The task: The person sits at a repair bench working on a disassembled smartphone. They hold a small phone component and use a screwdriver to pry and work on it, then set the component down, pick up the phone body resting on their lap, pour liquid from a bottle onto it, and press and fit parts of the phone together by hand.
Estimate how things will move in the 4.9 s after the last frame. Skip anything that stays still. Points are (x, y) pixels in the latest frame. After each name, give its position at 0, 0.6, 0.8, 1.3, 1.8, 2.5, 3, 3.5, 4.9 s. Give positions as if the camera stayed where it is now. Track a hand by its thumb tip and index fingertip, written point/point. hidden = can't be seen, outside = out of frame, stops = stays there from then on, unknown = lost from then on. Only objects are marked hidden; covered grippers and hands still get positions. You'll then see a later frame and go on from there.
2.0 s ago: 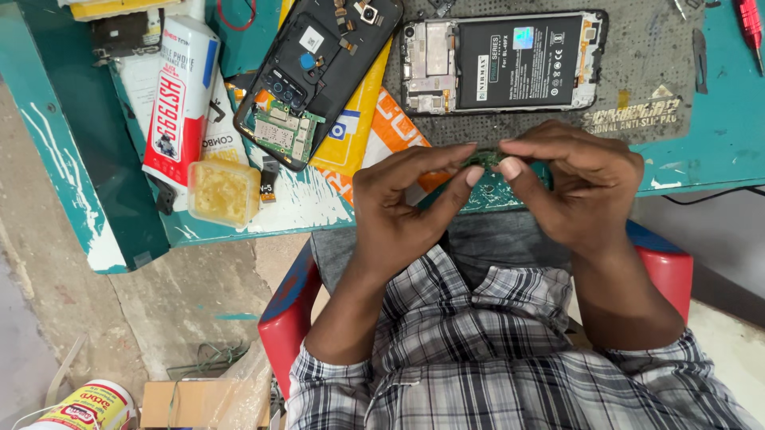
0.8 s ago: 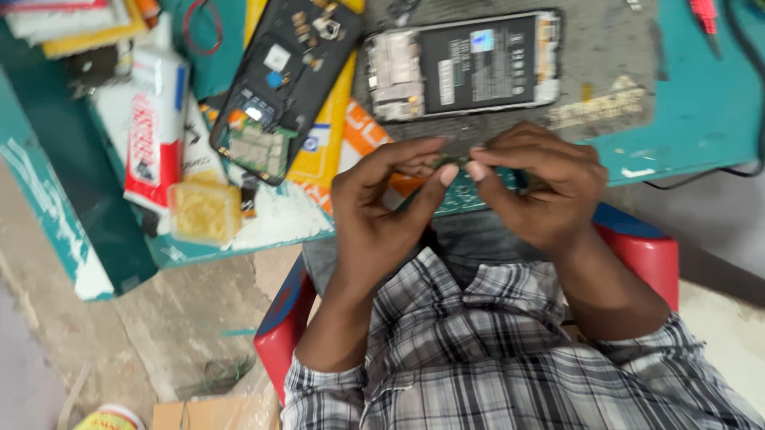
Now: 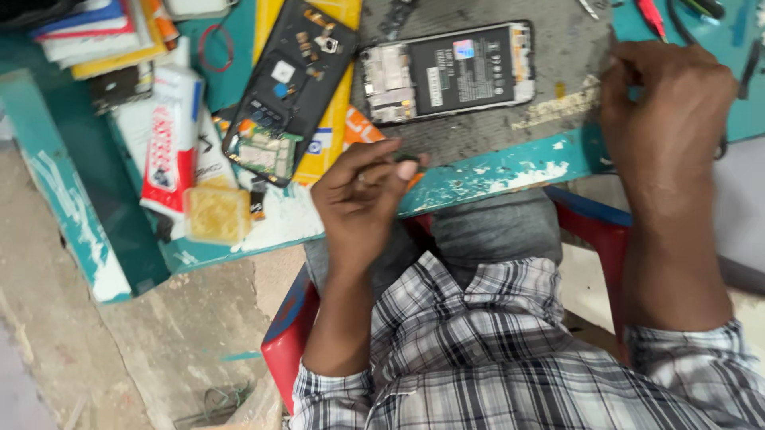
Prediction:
small green circuit board: (406, 158) (434, 159) (435, 159) hidden hidden hidden hidden (425, 149) (437, 161)
thin metal blade: (621, 41) (629, 41) (531, 80) (253, 192) (398, 132) (649, 29) (583, 63) (538, 86) (570, 98)
plastic tub of yellow flux paste: (218, 215) (218, 215) (218, 215) (218, 215) (256, 192) (587, 112) (519, 89) stops
left hand: (406, 168)/(393, 142) (430, 171)/(424, 156) (435, 171)/(429, 153) (451, 165)/(434, 130) (473, 159)/(468, 129) (438, 160)/(436, 150) (428, 159)/(423, 144) (426, 160)/(404, 131) (431, 176)/(417, 148)
right hand: (632, 88)/(623, 70) (622, 73)/(629, 54) (612, 78)/(620, 59) (250, 223)/(230, 202) (201, 235)/(153, 187) (556, 152)/(655, 42) (507, 114)/(587, 26) (539, 90)/(561, 68) (583, 105)/(593, 92)

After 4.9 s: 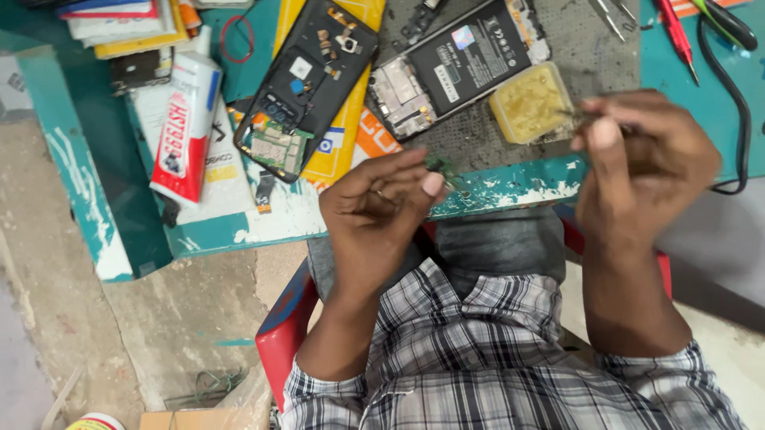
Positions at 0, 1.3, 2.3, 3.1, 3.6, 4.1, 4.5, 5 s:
small green circuit board: (439, 168) (476, 228) (482, 230) (474, 213) (472, 208) (437, 200) stops
thin metal blade: (581, 115) (504, 239) (513, 231) (512, 222) (514, 219) (563, 103) (538, 106) (545, 109)
left hand: (431, 183)/(419, 153) (459, 240)/(449, 205) (461, 242)/(455, 205) (467, 229)/(450, 200) (464, 225)/(447, 195) (432, 212)/(417, 185) (436, 216)/(420, 189) (437, 215)/(423, 188)
right hand: (592, 124)/(604, 112) (513, 264)/(517, 268) (507, 233)/(539, 243) (532, 246)/(531, 246) (536, 243)/(537, 242) (583, 112)/(594, 102) (541, 113)/(554, 96) (549, 107)/(565, 89)

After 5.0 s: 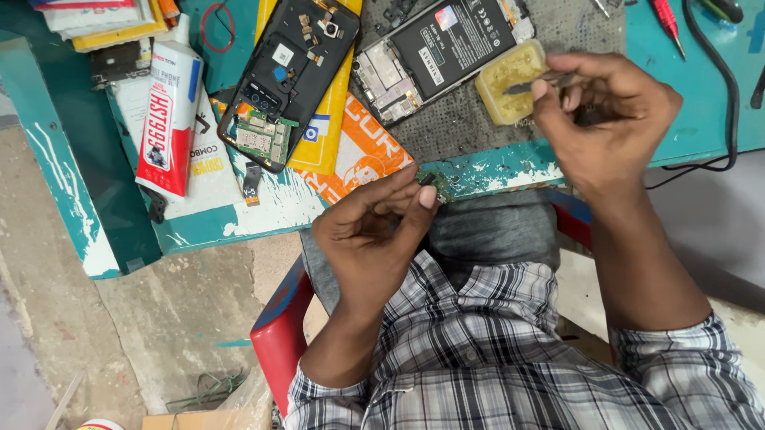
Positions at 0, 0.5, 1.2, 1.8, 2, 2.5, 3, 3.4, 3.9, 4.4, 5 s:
small green circuit board: (432, 184) (473, 185) (481, 192) (474, 188) (469, 184) (467, 184) (469, 190) (476, 197) (469, 186) (468, 186) (452, 152)
thin metal blade: (532, 85) (535, 187) (522, 203) (505, 198) (506, 200) (496, 194) (516, 206) (512, 204) (510, 208) (498, 196) hidden
left hand: (427, 197)/(411, 170) (457, 200)/(447, 161) (463, 208)/(452, 171) (462, 210)/(447, 172) (461, 205)/(443, 175) (459, 206)/(440, 173) (452, 207)/(441, 173) (461, 212)/(448, 184) (456, 207)/(441, 176) (458, 207)/(441, 175) (450, 163)/(442, 134)
right hand: (536, 83)/(551, 64) (540, 200)/(555, 210) (516, 216)/(524, 221) (521, 224)/(518, 223) (517, 226)/(518, 226) (513, 220)/(513, 219) (526, 229)/(534, 234) (524, 232)/(533, 235) (520, 237)/(526, 228) (514, 226)/(520, 215) (634, 95)/(643, 97)

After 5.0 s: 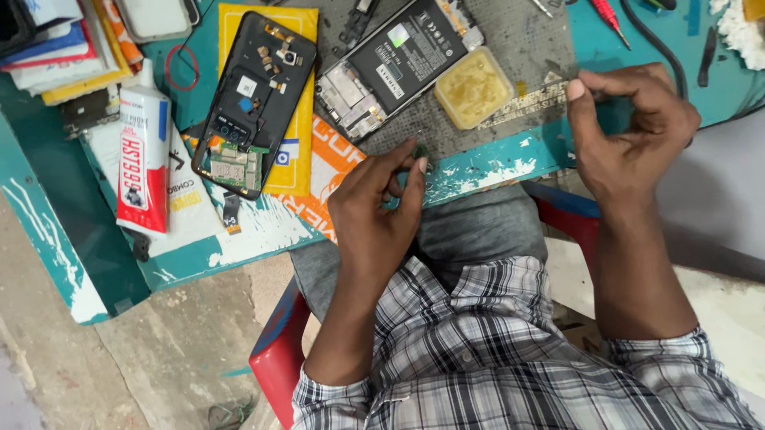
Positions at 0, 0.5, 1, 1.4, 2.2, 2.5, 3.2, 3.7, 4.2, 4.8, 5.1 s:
thin metal blade: hidden hidden hidden hidden (543, 139) (507, 95) (511, 101) (539, 150) (512, 181) (487, 192) (487, 188)
yellow-handled soldering iron: hidden hidden hidden (462, 197) (401, 220) (409, 228) (412, 228) (444, 243) (443, 249) (439, 250) (437, 250)
left hand: (420, 167)/(409, 141) (424, 171)/(409, 145) (509, 250)/(508, 229) (478, 241)/(471, 217) (405, 248)/(415, 231) (408, 255)/(418, 238) (412, 255)/(420, 240) (438, 271)/(439, 255) (439, 275)/(434, 260) (430, 278)/(424, 258) (425, 279)/(428, 262)

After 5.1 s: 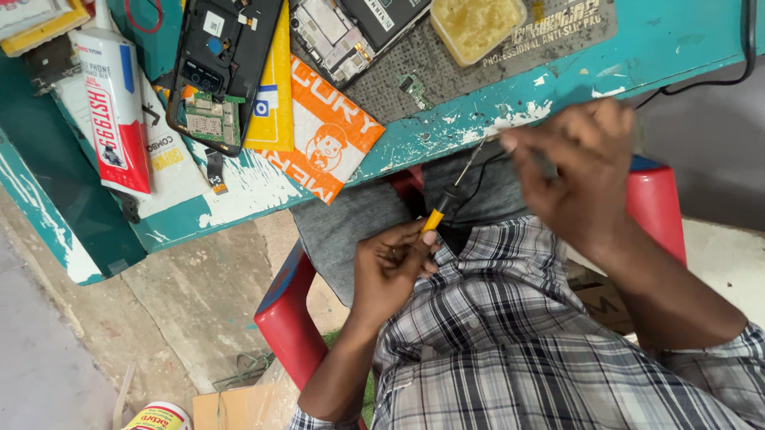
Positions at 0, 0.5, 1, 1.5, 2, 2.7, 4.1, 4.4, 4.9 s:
thin metal blade: (495, 137) (490, 139) (490, 140) (492, 142) (495, 138) (505, 122) hidden hidden outside
yellow-handled soldering iron: (441, 208) (441, 208) (444, 208) (438, 206) (437, 206) (439, 204) (488, 103) (554, 119) (715, 61)
left hand: (428, 237)/(432, 221) (416, 229)/(440, 237) (423, 232)/(442, 231) (426, 237)/(420, 228) (424, 233)/(421, 233) (424, 233)/(421, 233) (522, 151)/(554, 120) (570, 174)/(584, 158) (461, 138)/(438, 101)
right hand: (514, 142)/(505, 135) (509, 148)/(504, 139) (513, 140)/(506, 132) (512, 146)/(509, 139) (513, 145)/(510, 139) (517, 142)/(511, 133) (501, 241)/(496, 225) (590, 228)/(612, 151) (746, 140)/(714, 89)

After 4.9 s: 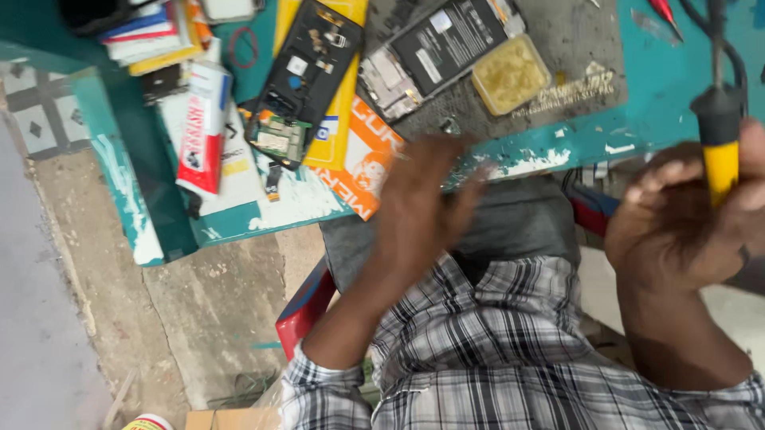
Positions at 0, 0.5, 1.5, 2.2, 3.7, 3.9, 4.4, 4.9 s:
small green circuit board: (449, 124) (447, 135) (426, 161) (426, 141) (415, 146) (388, 145) (400, 161) (395, 157)
yellow-handled soldering iron: (720, 137) (685, 137) (568, 191) (508, 203) (623, 139) (635, 116) (647, 90) (672, 67)
left hand: (494, 179)/(477, 146) (456, 144)/(442, 121) (413, 167)/(409, 157) (414, 148)/(407, 134) (405, 156)/(403, 145) (381, 144)/(378, 129) (397, 155)/(395, 143) (391, 164)/(387, 149)
right hand: (750, 206)/(720, 161) (722, 147)/(684, 160) (556, 198)/(570, 185) (490, 215)/(501, 194) (655, 137)/(636, 149) (667, 110)/(648, 124) (690, 83)/(667, 76) (719, 66)/(674, 77)

